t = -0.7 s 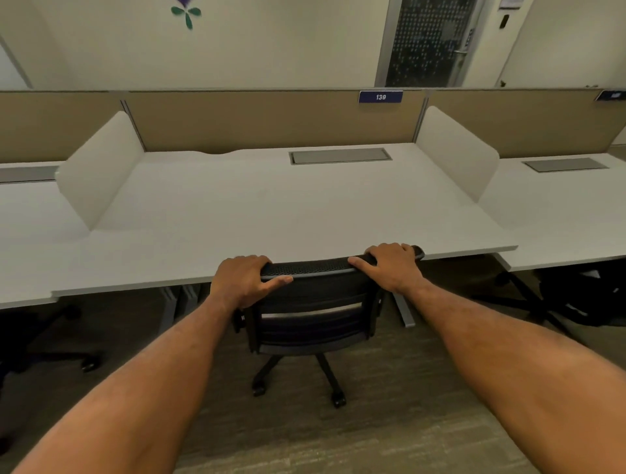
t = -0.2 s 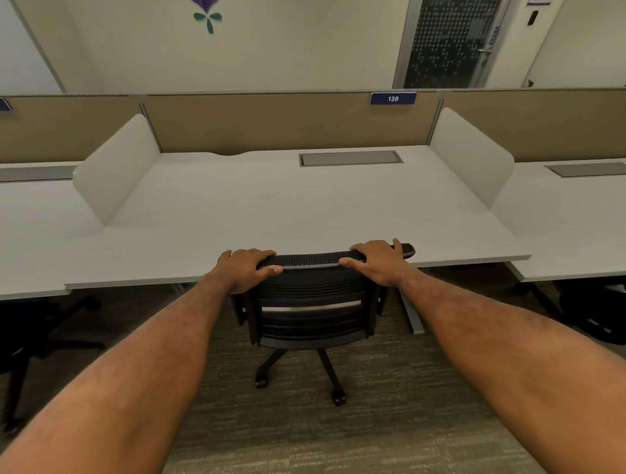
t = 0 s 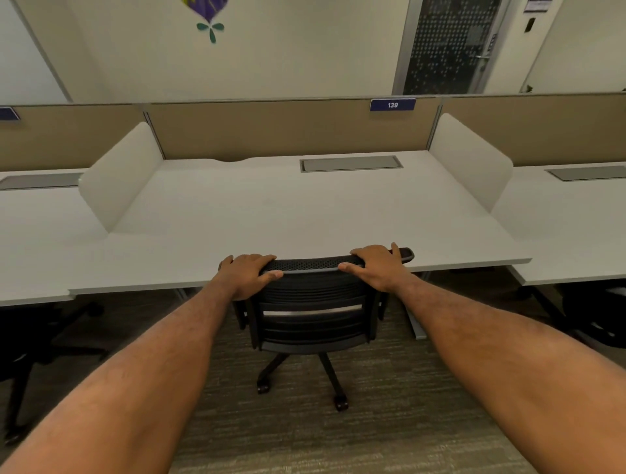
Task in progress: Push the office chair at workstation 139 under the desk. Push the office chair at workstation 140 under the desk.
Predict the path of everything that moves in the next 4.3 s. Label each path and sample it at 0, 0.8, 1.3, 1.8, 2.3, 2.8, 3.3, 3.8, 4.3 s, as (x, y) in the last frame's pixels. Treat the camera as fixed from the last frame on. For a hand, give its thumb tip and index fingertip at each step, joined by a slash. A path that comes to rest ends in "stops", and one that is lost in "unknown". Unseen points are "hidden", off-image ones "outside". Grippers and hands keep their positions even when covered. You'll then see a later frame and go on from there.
black mesh office chair: (313, 307) (344, 307) stops
black mesh office chair: (599, 311) (599, 311) (599, 311) (599, 311) (599, 311) (599, 311) (599, 311) outside outside
left hand: (279, 270)/(272, 255) (494, 291)/(469, 249) outside/(607, 287) outside outside outside outside outside outside
right hand: (339, 263)/(352, 257) (537, 305)/(552, 284) outside outside outside outside outside outside outside

